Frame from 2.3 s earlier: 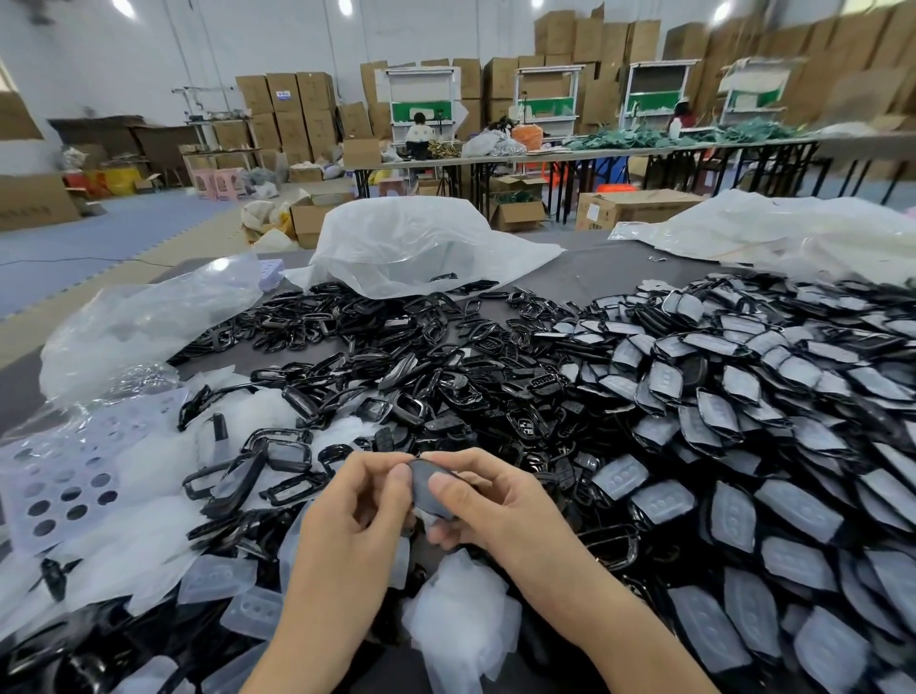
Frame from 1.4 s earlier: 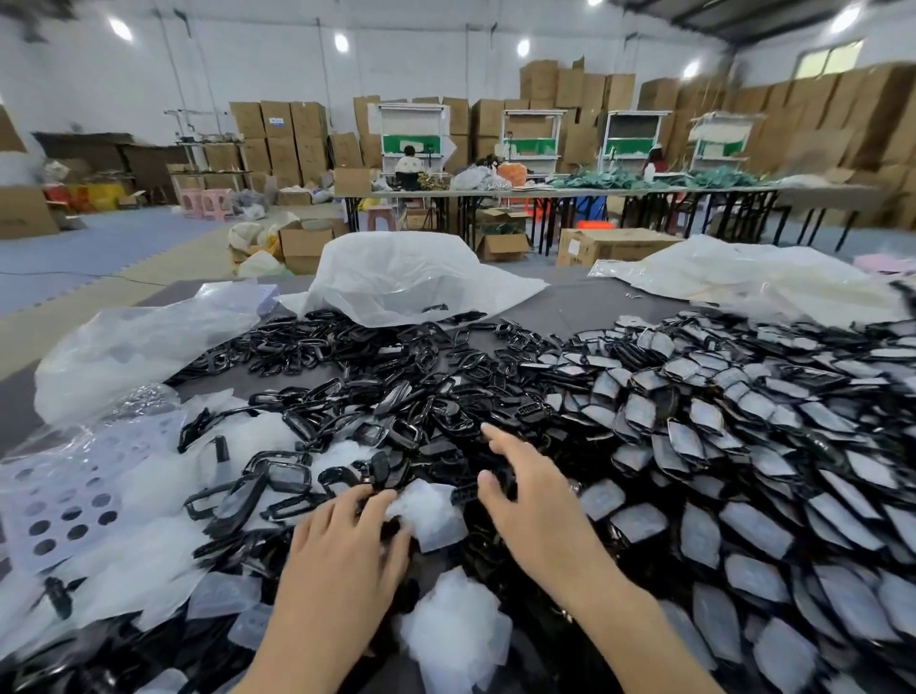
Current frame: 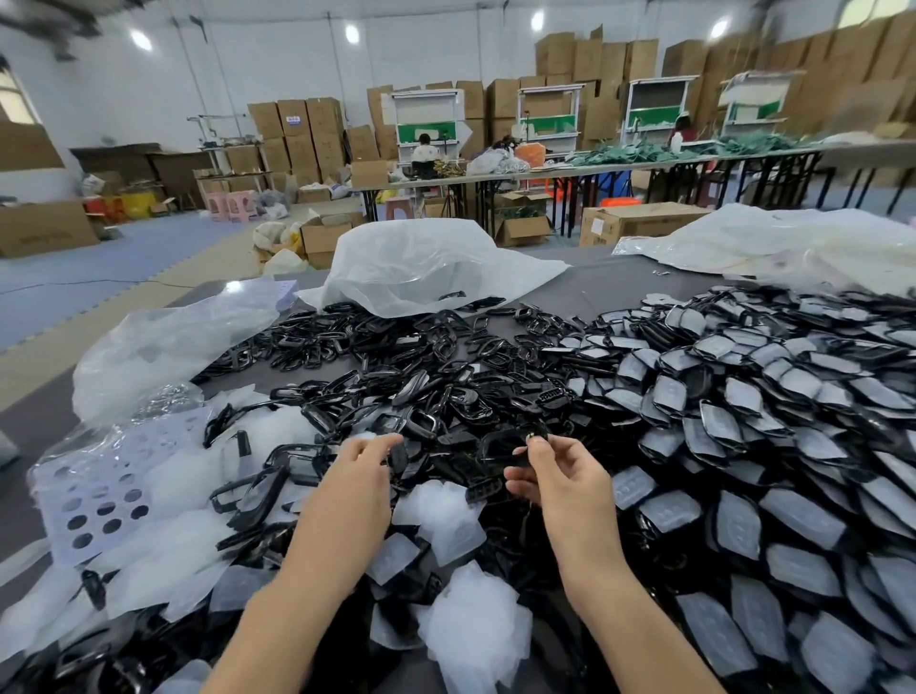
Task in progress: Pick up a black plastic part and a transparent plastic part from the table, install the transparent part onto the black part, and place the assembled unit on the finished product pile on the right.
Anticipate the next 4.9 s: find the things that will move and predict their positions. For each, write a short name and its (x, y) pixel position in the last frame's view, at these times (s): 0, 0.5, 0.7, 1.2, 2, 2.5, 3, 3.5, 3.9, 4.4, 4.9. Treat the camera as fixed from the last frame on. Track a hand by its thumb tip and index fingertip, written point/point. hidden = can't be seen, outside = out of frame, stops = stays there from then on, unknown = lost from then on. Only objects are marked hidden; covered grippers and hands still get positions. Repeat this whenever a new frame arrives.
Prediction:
black plastic key shell frame: (507, 448) (519, 440) (481, 455) (476, 447) (439, 470) (425, 478) (500, 445) (513, 441) (505, 444) (470, 452) (486, 450)
small black plastic insert: hidden (399, 446) (430, 456) (453, 469) (423, 470) (423, 478) (495, 442) (507, 438) (498, 441) (465, 449) (480, 447)
translucent plastic cover: hidden hidden hidden hidden hidden hidden hidden hidden hidden (431, 477) (456, 497)
left hand: (383, 468)/(403, 436) (377, 435)/(393, 428) (405, 457)/(430, 450) (454, 496)/(462, 471) (420, 464)/(415, 466) (427, 476)/(427, 453) (409, 528)/(424, 515) (423, 538)/(421, 514) (400, 506)/(403, 516) (432, 472)/(443, 468) (437, 485)/(456, 472)
right hand: (533, 440)/(525, 447) (531, 439)/(524, 446) (504, 450)/(501, 451) (487, 455)/(489, 457) (451, 476)/(450, 478) (444, 483)/(442, 485) (511, 448)/(517, 441) (523, 442)/(529, 440) (514, 447)/(520, 443) (478, 454)/(480, 446) (494, 454)/(498, 447)

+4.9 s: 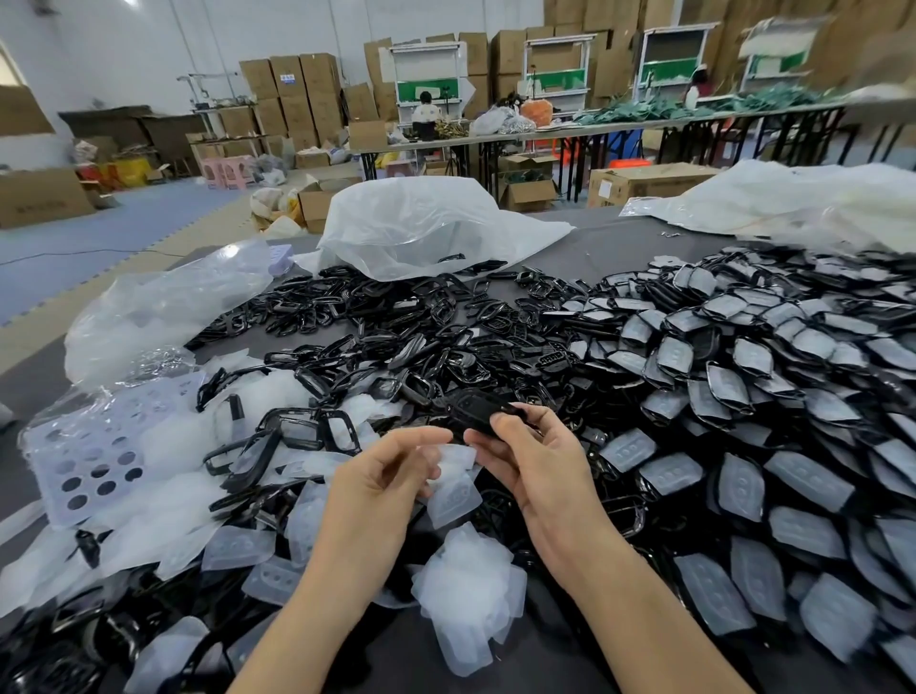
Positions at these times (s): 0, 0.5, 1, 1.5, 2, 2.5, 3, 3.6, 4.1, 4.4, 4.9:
black plastic key shell frame: (482, 412) (448, 442) (436, 434) (441, 438) (446, 441) (449, 442) (454, 446) stops
translucent plastic cover: (451, 459) (429, 442) (428, 435) (435, 440) (439, 443) (444, 443) (448, 446) (463, 445) (461, 445) stops
left hand: (431, 448)/(450, 434) (408, 435)/(409, 436) (407, 443)/(405, 444) (417, 443)/(424, 419) (414, 447)/(430, 438) (416, 445)/(437, 435) (425, 452)/(449, 430) (418, 454)/(449, 443) (429, 451)/(453, 439) (431, 454)/(440, 445) (420, 450)/(446, 440)
right hand: (491, 416)/(495, 410) (430, 444)/(444, 438) (442, 427)/(441, 419) (448, 443)/(444, 424) (448, 439)/(442, 423) (449, 441)/(447, 427) (449, 444)/(450, 431) (439, 447)/(445, 428) (453, 448)/(446, 429) (441, 451)/(435, 433) (449, 445)/(439, 428)

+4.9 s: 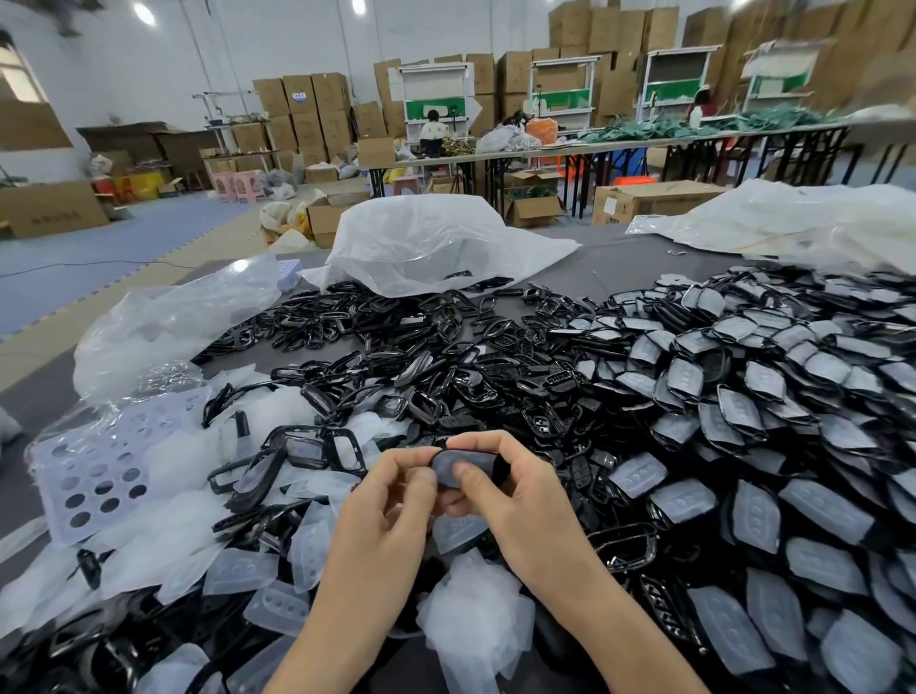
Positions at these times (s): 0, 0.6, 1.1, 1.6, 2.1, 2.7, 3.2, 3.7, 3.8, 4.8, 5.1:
black plastic key shell frame: (468, 468) (456, 466) (468, 484) (484, 482) (493, 478) (448, 471) hidden hidden hidden hidden hidden
translucent plastic cover: (462, 468) (453, 468) (465, 484) (483, 484) (491, 478) (447, 471) hidden hidden hidden hidden hidden
black plastic key shell frame: hidden hidden hidden hidden hidden hidden hidden hidden hidden (467, 416) (503, 439)
left hand: (427, 473)/(454, 463) (427, 467)/(448, 460) (443, 480)/(467, 467) (442, 477)/(476, 456) (458, 499)/(489, 487) (416, 465)/(431, 469) (426, 473)/(440, 438) (447, 462)/(425, 423) (462, 455)/(434, 416) (401, 451)/(406, 449) (396, 447)/(405, 442)
right hand: (457, 467)/(446, 451) (469, 453)/(447, 445) (447, 474)/(450, 467) (466, 455)/(473, 461) (475, 452)/(491, 459) (454, 464)/(435, 449) (676, 281)/(721, 264) (500, 416)/(490, 383) (487, 439)/(476, 406) (477, 416)/(480, 418) (513, 433)/(512, 422)

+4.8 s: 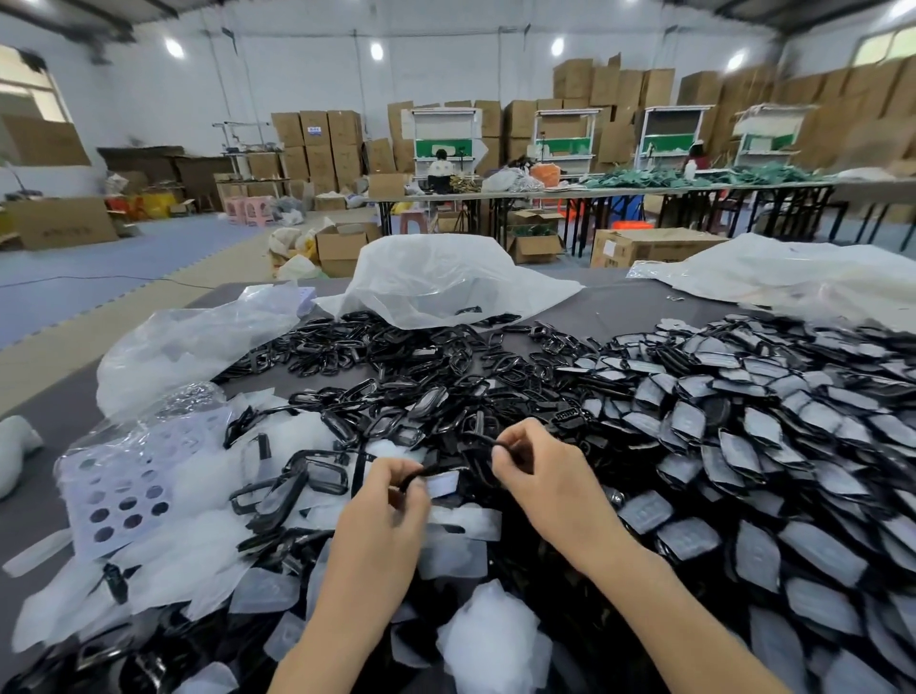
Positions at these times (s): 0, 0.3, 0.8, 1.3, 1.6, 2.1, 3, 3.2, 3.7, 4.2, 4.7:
black plastic key shell frame: (484, 449) (518, 473) (555, 478) (506, 477) (502, 476) (476, 496) (492, 502) (511, 489) (535, 482) (511, 487) (531, 474)
small black plastic insert: (412, 477) (409, 472) (424, 462) (485, 492) (467, 492) (470, 494) (488, 501) (505, 487) (530, 480) (507, 484) (527, 471)
translucent plastic cover: hidden hidden hidden hidden hidden hidden hidden hidden hidden (474, 506) (498, 488)
left hand: (421, 480)/(427, 479) (417, 476)/(428, 472) (411, 473)/(434, 436) (477, 504)/(493, 482) (479, 488)/(476, 474) (475, 489)/(473, 466) (461, 498)/(489, 482) (453, 487)/(462, 458) (442, 493)/(434, 482) (479, 498)/(488, 507) (482, 515)/(508, 485)
right hand: (494, 450)/(497, 452) (528, 468)/(527, 457) (553, 456)/(546, 430) (516, 470)/(495, 449) (518, 472)/(502, 453) (500, 476)/(460, 467) (472, 505)/(472, 487) (500, 489)/(499, 477) (526, 474)/(528, 470) (506, 485)/(501, 482) (531, 473)/(521, 467)

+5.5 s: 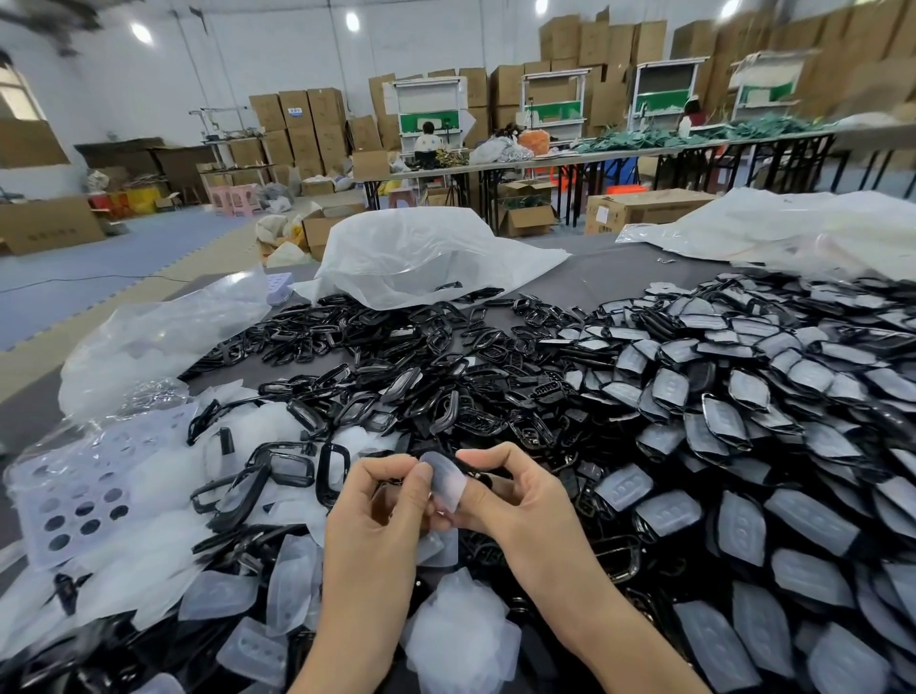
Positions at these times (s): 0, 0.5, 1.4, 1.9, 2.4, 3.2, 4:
black plastic key shell frame: (455, 478) (447, 476) (463, 484) (477, 507) (502, 487) (527, 394) hidden
translucent plastic cover: (444, 479) (444, 476) (458, 485) (475, 507) (499, 489) (521, 391) hidden
left hand: (425, 472)/(426, 474) (425, 473)/(431, 461) (440, 493)/(450, 477) (447, 490)/(479, 470) (493, 564)/(540, 535) (404, 469)/(420, 447) (429, 504)/(425, 483)
right hand: (449, 477)/(455, 464) (461, 470)/(455, 454) (463, 472)/(464, 466) (461, 489)/(476, 493) (485, 466)/(521, 484) (534, 403)/(525, 370) (406, 452)/(403, 400)

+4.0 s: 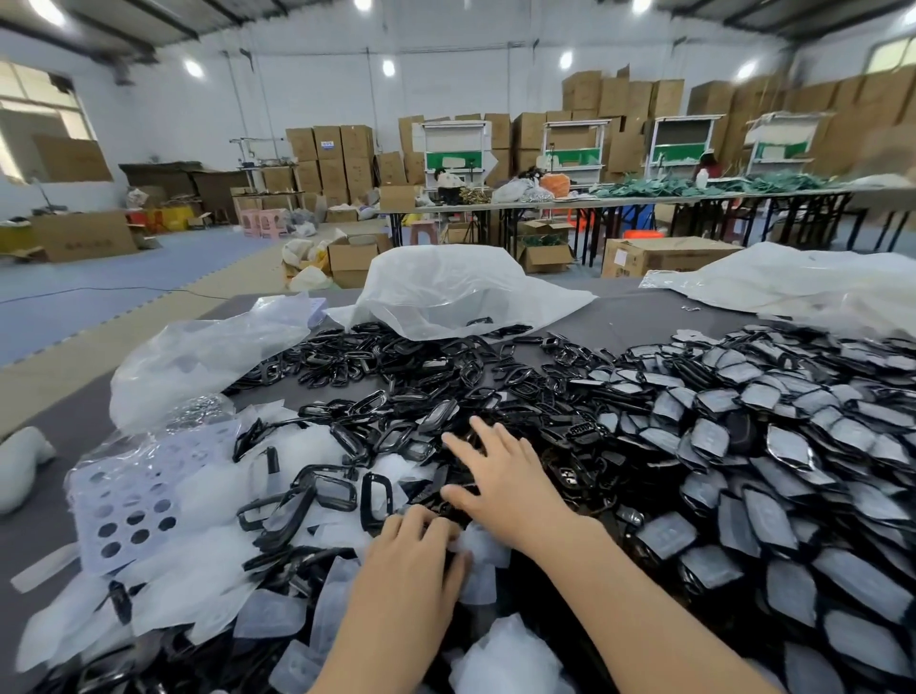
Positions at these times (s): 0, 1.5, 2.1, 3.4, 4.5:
black plastic key shell frame: hidden (567, 499) (525, 496) (506, 519) (510, 499)
small black plastic insert: hidden (441, 502) (467, 517) (496, 518) (503, 497)
left hand: (473, 537)/(467, 516) (450, 508)/(457, 478) (457, 506)/(467, 495) (465, 508)/(478, 490) (437, 495)/(458, 476)
right hand: (446, 483)/(443, 431) (552, 493)/(549, 462) (546, 501)/(542, 486) (506, 516)/(509, 503) (516, 506)/(516, 497)

